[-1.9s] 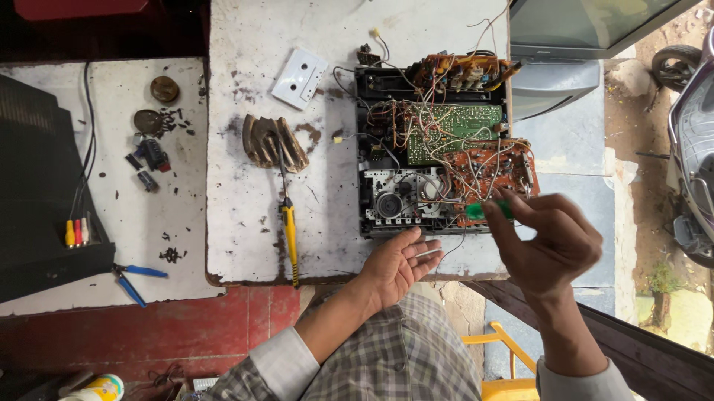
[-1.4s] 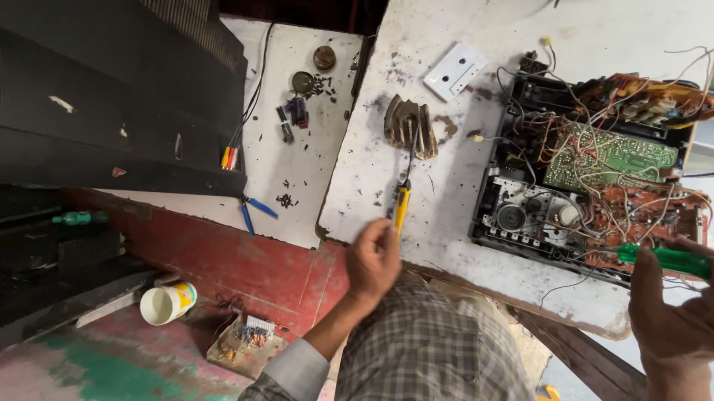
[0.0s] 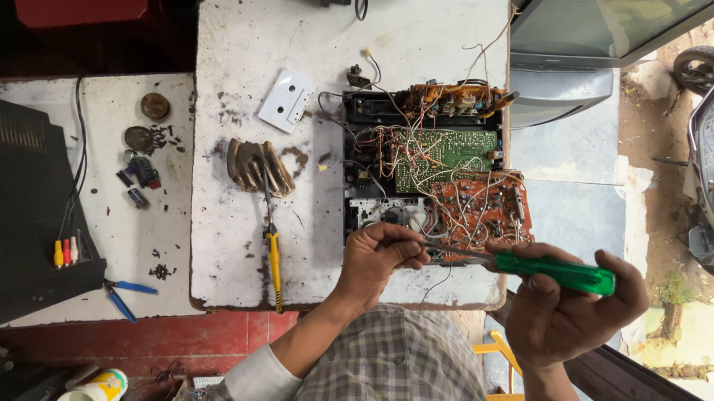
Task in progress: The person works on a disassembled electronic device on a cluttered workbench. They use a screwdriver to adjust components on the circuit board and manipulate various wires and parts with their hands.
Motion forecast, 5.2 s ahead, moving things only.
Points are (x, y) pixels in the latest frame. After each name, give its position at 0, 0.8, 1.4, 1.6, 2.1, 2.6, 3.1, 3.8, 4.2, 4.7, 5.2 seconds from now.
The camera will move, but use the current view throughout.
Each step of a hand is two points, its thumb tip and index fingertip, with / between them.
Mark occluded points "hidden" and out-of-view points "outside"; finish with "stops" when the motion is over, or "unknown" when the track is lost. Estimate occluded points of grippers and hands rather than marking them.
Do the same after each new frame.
green-handled screwdriver: (533, 267) (567, 268) (532, 238) (508, 238) (455, 203) (440, 198) (436, 201) (434, 194) (448, 199) (447, 197) (456, 192)
left hand: (413, 244)/(417, 239) (421, 238)/(403, 203) (438, 231)/(413, 197) (434, 229)/(414, 194) (431, 233)/(426, 203) (428, 232)/(424, 202) (426, 233)/(422, 202) (426, 238)/(422, 204) (393, 247)/(379, 211) (217, 266)/(204, 253) (224, 261)/(221, 253)
right hand: (544, 274)/(595, 261) (608, 263)/(552, 250) (606, 241)/(525, 224) (563, 235)/(499, 219) (453, 213)/(462, 189) (443, 207)/(450, 185) (443, 210)/(443, 185) (435, 206)/(445, 176) (453, 199)/(474, 194) (451, 202)/(472, 192) (467, 190)/(489, 189)

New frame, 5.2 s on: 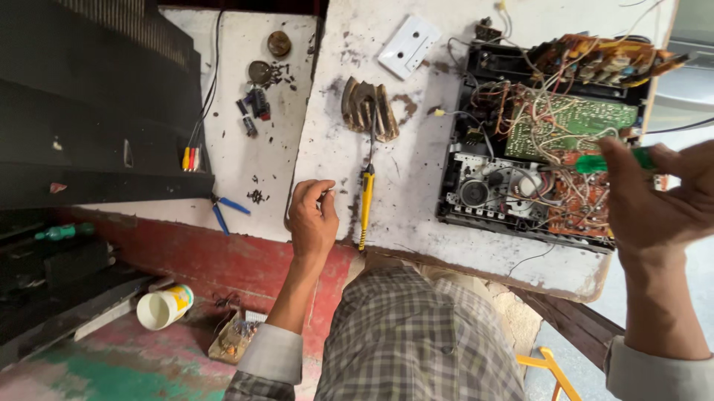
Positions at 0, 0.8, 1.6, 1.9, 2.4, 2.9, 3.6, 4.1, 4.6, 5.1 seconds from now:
green-handled screwdriver: (600, 163) (597, 156) (618, 148) (620, 144) (613, 156) (603, 153) (619, 151) outside outside outside
left hand: (332, 192)/(331, 184) (352, 176)/(350, 172) (435, 226)/(436, 221) (442, 227)/(444, 224) (443, 227)/(445, 225) (446, 227)/(447, 223) (447, 230)/(450, 226) (537, 259)/(545, 257) (614, 297)/(622, 297) (644, 294)/(652, 291)
right hand: (615, 162)/(645, 163) (601, 148)/(626, 164) (599, 146)/(628, 162) (601, 143)/(630, 161) (602, 143)/(631, 161) (598, 144)/(623, 159) (594, 137)/(641, 144) outside outside outside

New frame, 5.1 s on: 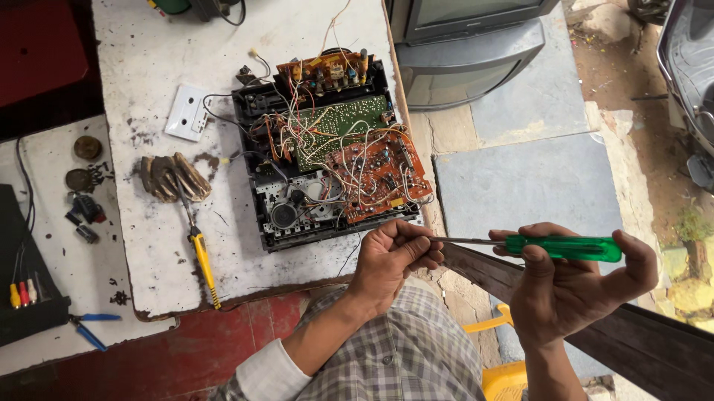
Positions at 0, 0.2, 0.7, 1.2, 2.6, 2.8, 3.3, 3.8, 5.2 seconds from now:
green-handled screwdriver: (541, 246) (543, 242) (600, 225) (602, 208) (457, 186) (452, 185) (448, 185) (460, 190) (446, 192)
orange-brown circuit board with white wires: (382, 175) (382, 175) (396, 171) (385, 174) (377, 188) stops
left hand: (425, 240)/(429, 234) (427, 238)/(429, 222) (395, 222)/(391, 127) (375, 216)/(389, 134) (358, 223)/(370, 190) (357, 223)/(370, 190) (356, 225)/(366, 195) (356, 225)/(365, 196) (371, 236)/(358, 193)
right hand: (530, 239)/(605, 244) (533, 234)/(607, 238) (589, 213)/(674, 226) (594, 194)/(679, 204) (446, 191)/(463, 169) (435, 192)/(455, 168) (447, 192)/(459, 162) (444, 189)/(471, 181) (445, 207)/(469, 193)

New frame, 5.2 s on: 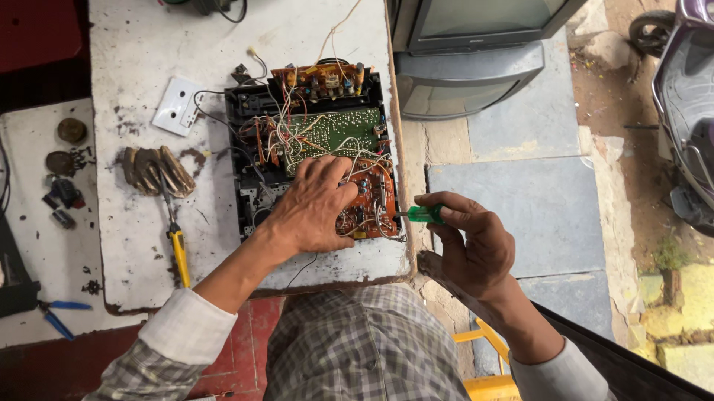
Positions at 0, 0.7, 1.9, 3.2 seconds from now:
left hand: (349, 249)/(339, 204) (349, 245)/(354, 196) (346, 250)/(388, 195) (349, 247)/(386, 190)
right hand: (422, 229)/(446, 218) (421, 208)/(424, 190) (408, 220)/(414, 196) (421, 213)/(449, 207)

